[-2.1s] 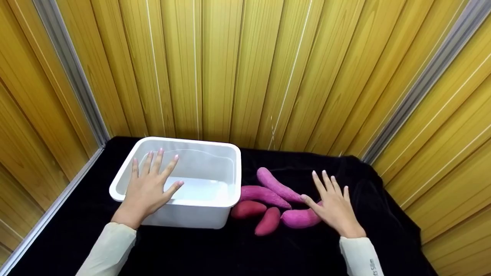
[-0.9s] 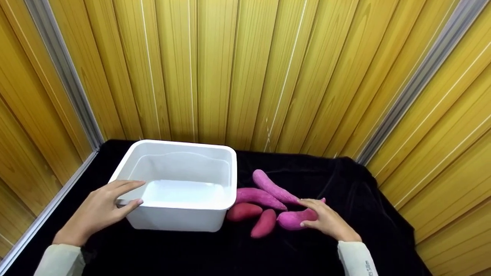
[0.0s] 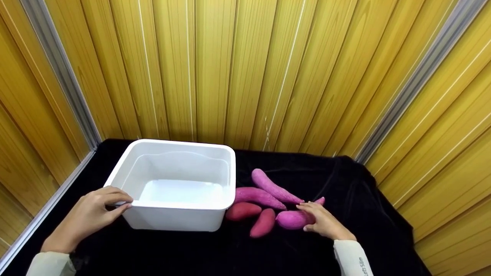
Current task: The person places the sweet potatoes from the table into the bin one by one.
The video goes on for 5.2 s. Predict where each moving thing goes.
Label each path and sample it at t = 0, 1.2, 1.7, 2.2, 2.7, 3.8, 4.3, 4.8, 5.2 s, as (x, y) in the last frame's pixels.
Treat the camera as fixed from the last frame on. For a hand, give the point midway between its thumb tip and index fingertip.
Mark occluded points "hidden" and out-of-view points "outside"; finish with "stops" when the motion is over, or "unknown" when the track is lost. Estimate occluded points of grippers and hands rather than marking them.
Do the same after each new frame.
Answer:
plump purple sweet potato: (300, 219) (300, 219) (300, 219) (301, 218) (299, 214) (292, 202) (284, 194) (277, 186) (268, 179)
right hand: (305, 220) (307, 221) (307, 222) (308, 221) (307, 217) (298, 204) (291, 197) (284, 187) (275, 180)

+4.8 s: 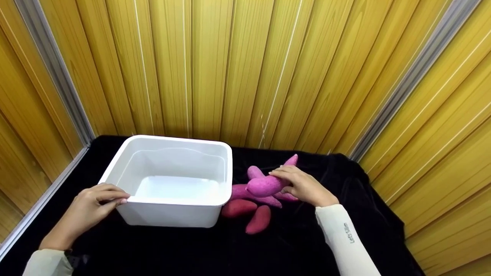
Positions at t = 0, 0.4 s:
plump purple sweet potato: (273, 182) (264, 176)
right hand: (280, 184) (271, 177)

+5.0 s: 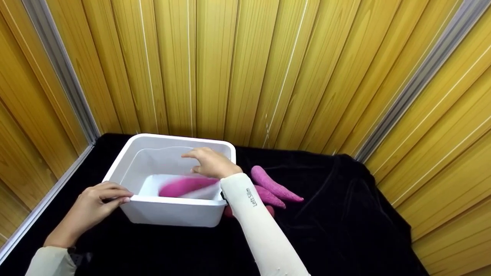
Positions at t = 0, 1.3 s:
plump purple sweet potato: (186, 186) (205, 196)
right hand: (190, 167) (199, 161)

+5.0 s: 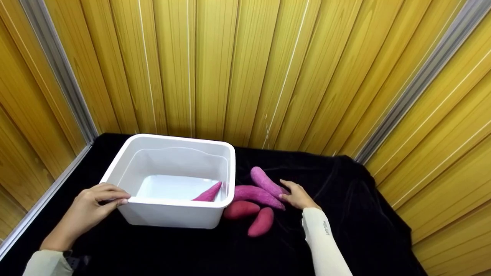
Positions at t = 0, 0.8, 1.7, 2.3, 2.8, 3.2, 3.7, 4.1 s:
long light purple sweet potato: (271, 186) (271, 186) (271, 186) (272, 187) (274, 185) (274, 184) (275, 181) (275, 177)
right hand: (284, 190) (286, 195) (286, 195) (287, 195) (289, 192) (290, 190) (290, 185) (290, 181)

